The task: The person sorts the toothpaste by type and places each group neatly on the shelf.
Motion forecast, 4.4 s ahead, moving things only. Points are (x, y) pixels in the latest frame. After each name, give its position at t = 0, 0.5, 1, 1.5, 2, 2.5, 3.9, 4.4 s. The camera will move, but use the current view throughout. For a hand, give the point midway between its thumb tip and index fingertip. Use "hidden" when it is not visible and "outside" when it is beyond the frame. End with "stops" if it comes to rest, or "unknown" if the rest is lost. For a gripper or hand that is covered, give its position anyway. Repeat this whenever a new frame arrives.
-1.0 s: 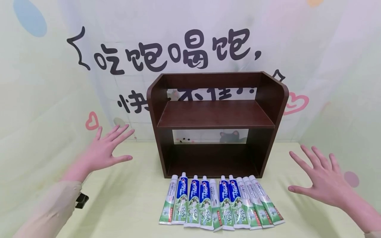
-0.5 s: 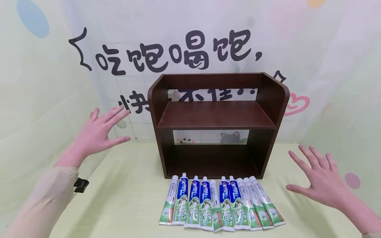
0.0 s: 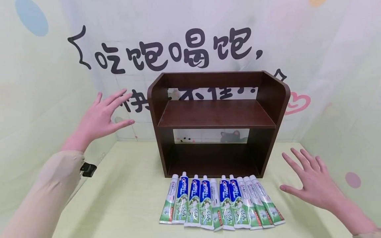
left hand: (127, 108) (136, 98) (144, 94) (147, 91) (148, 91) stops
right hand: (274, 171) (268, 173) (266, 172) (266, 175) (265, 176) (264, 178) (257, 193) (256, 195)

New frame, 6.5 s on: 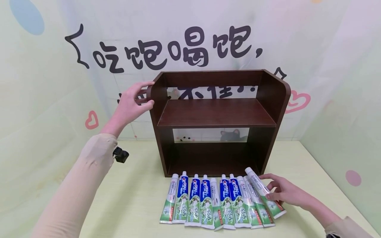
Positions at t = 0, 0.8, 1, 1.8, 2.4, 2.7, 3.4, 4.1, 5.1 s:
white and green toothpaste tube: (265, 192) (245, 181) (239, 176) (218, 150) (204, 125) (195, 112) (183, 99) (172, 100) (166, 107)
right hand: (254, 186) (236, 175) (230, 171) (211, 145) (199, 121) (191, 109) (179, 97) (169, 98) (163, 107)

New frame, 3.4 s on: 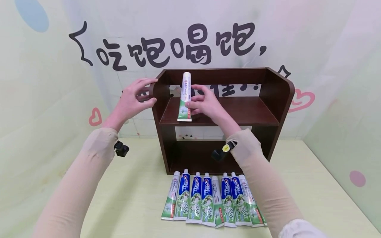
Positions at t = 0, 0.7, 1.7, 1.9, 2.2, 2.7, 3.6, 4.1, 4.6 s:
white and green toothpaste tube: (186, 97) (175, 98) (168, 105) (168, 105) stops
right hand: (182, 95) (172, 96) (165, 105) (164, 107) (164, 108) (164, 110) (165, 110) (169, 99) (183, 90)

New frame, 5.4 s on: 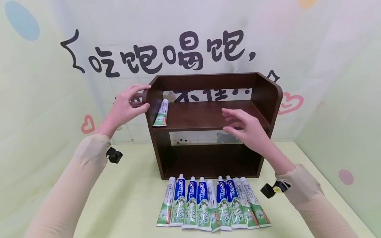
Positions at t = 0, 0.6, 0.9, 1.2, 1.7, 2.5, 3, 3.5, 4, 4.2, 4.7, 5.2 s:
right hand: (216, 120) (237, 146) (243, 157) (245, 167) (244, 180) (242, 191) (241, 192) (242, 192) (244, 193) (244, 193) (244, 193) (245, 190)

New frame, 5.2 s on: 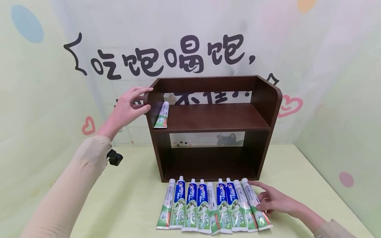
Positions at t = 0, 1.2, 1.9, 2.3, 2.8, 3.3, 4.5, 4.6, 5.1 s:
white and green toothpaste tube: (255, 204) (248, 184) (241, 170) (237, 162) (233, 149) (226, 133) (198, 100) (196, 99) (190, 102)
right hand: (245, 192) (241, 174) (235, 162) (231, 154) (226, 142) (220, 127) (193, 96) (191, 95) (185, 98)

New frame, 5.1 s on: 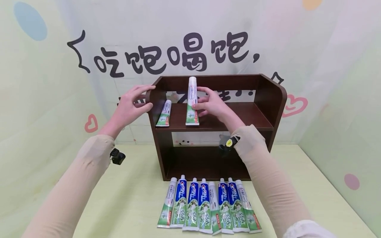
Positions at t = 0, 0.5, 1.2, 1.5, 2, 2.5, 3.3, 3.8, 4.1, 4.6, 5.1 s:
white and green toothpaste tube: (192, 101) (190, 104) (190, 108) (190, 110) (191, 112) (190, 113) (188, 114) stops
right hand: (188, 97) (185, 100) (185, 106) (185, 108) (184, 110) (184, 112) stops

